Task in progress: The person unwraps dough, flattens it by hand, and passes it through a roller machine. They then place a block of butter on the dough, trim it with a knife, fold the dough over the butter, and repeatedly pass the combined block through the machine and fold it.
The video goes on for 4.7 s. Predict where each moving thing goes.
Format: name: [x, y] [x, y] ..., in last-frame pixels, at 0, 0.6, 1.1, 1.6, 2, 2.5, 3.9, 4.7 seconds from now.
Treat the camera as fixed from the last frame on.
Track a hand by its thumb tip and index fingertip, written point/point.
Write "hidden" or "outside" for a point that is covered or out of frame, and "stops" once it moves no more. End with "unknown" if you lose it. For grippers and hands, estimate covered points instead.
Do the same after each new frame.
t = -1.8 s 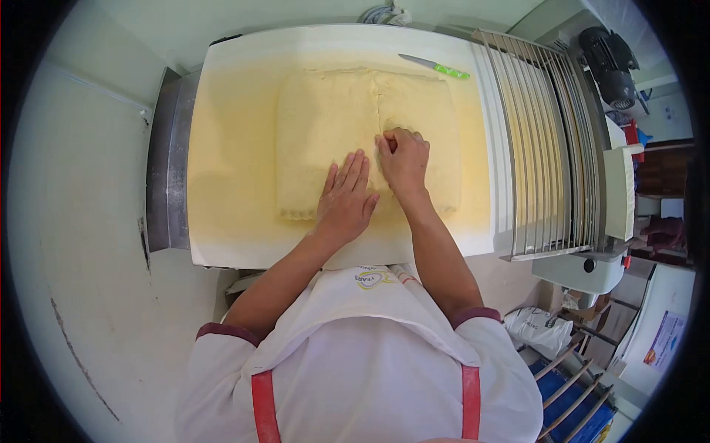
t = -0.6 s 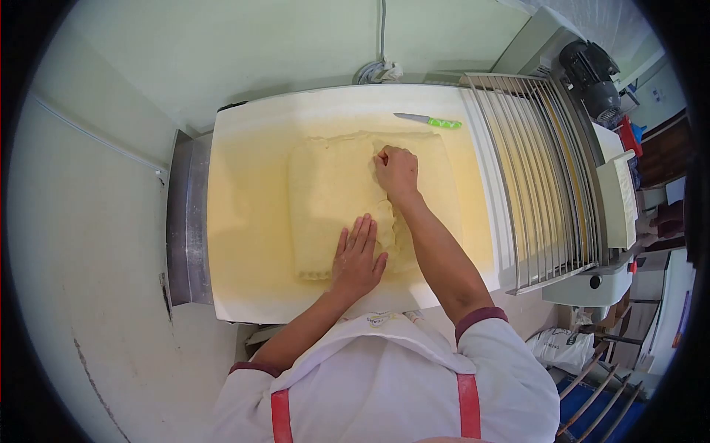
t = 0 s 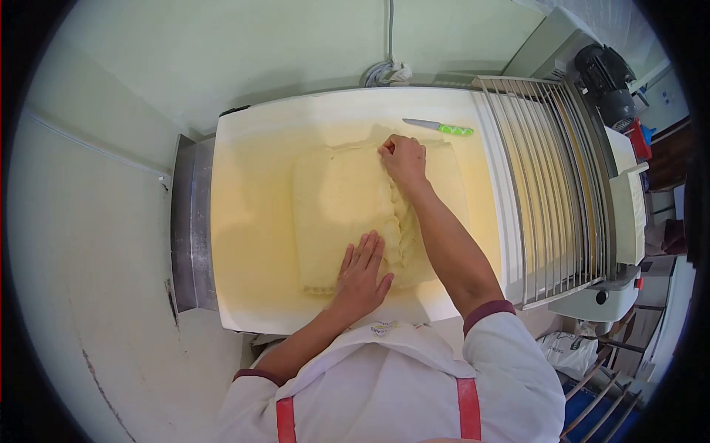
green-handled knife: [439, 127] [438, 126] [474, 164] [470, 164] [486, 247] [481, 310] [288, 239] [441, 306]
left hand: [389, 274]/[378, 238] [410, 196]/[390, 162] [453, 194]/[446, 161] [464, 191]/[457, 160] [461, 191]/[456, 160] [461, 247]/[458, 240] [288, 225]/[286, 212] [441, 308]/[441, 304]
right hand: [382, 149]/[387, 151] [445, 125]/[440, 113] [478, 174]/[478, 162] [474, 177]/[473, 166] [490, 255]/[490, 242] [480, 324]/[491, 305] [368, 278]/[371, 259] [462, 310]/[447, 303]

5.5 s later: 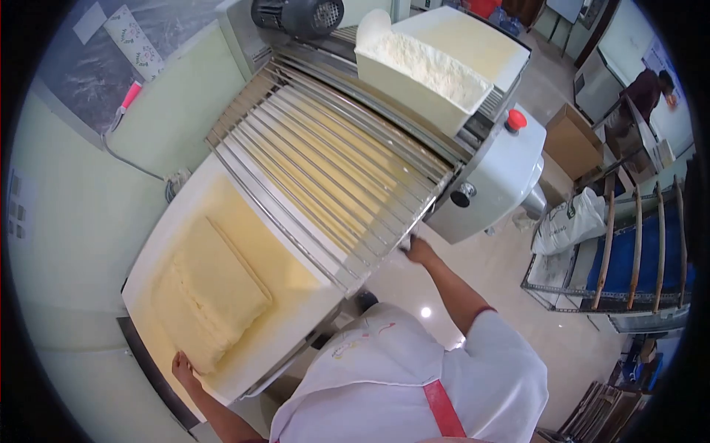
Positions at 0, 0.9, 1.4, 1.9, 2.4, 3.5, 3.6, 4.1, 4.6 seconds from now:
folded dough block: [211, 295] [211, 295] [211, 295] [211, 295] [211, 295] [211, 295] [211, 301] [219, 261] [235, 264]
left hand: [181, 353]/[178, 351] [181, 349]/[179, 345] [194, 365]/[180, 359] [190, 368]/[176, 362] [161, 290]/[148, 283] [153, 298]/[158, 295] [152, 295]/[158, 291] [162, 208]/[166, 189] [165, 250]/[172, 254]
right hand: [398, 248]/[406, 239] [431, 68]/[424, 73] [244, 274]/[246, 269] [218, 295]/[211, 280] [408, 212]/[398, 198] [185, 239]/[190, 232] [190, 236]/[187, 238] [213, 235]/[210, 234] [200, 196]/[215, 188]

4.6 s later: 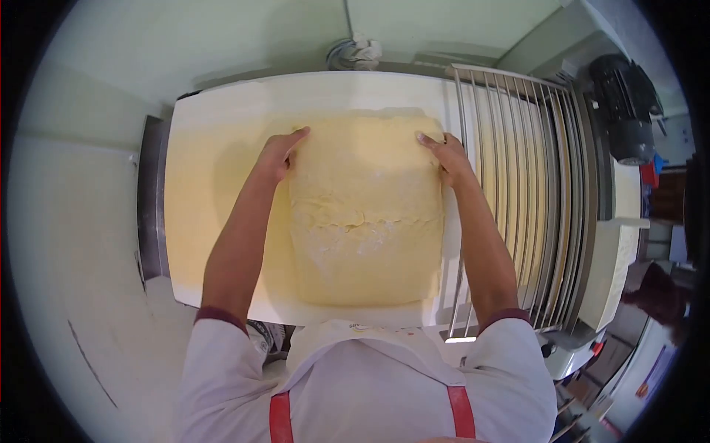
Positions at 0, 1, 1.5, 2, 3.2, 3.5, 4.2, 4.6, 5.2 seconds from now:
left hand: [306, 133]/[306, 139] [302, 148]/[295, 130] [316, 153]/[299, 127] [315, 151]/[298, 126] [325, 281]/[315, 256] [322, 284]/[314, 258] [317, 292]/[311, 266] [305, 291]/[295, 265] [378, 210]/[372, 172]
right hand: [419, 137]/[429, 135] [298, 130]/[314, 96] unknown

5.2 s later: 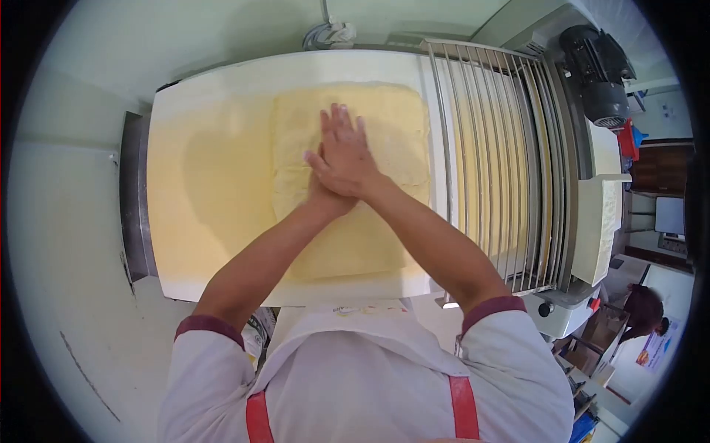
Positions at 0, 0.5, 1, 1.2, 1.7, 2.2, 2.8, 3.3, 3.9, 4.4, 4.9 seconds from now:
left hand: [363, 176]/[355, 139] [395, 180]/[395, 144] [418, 168]/[421, 137] [423, 194]/[427, 158] [393, 203]/[385, 167] [363, 199]/[356, 160] [333, 182]/[306, 151] [443, 237]/[431, 211] [475, 347]/[470, 342] [549, 327]/[544, 323] [554, 336]/[552, 328]

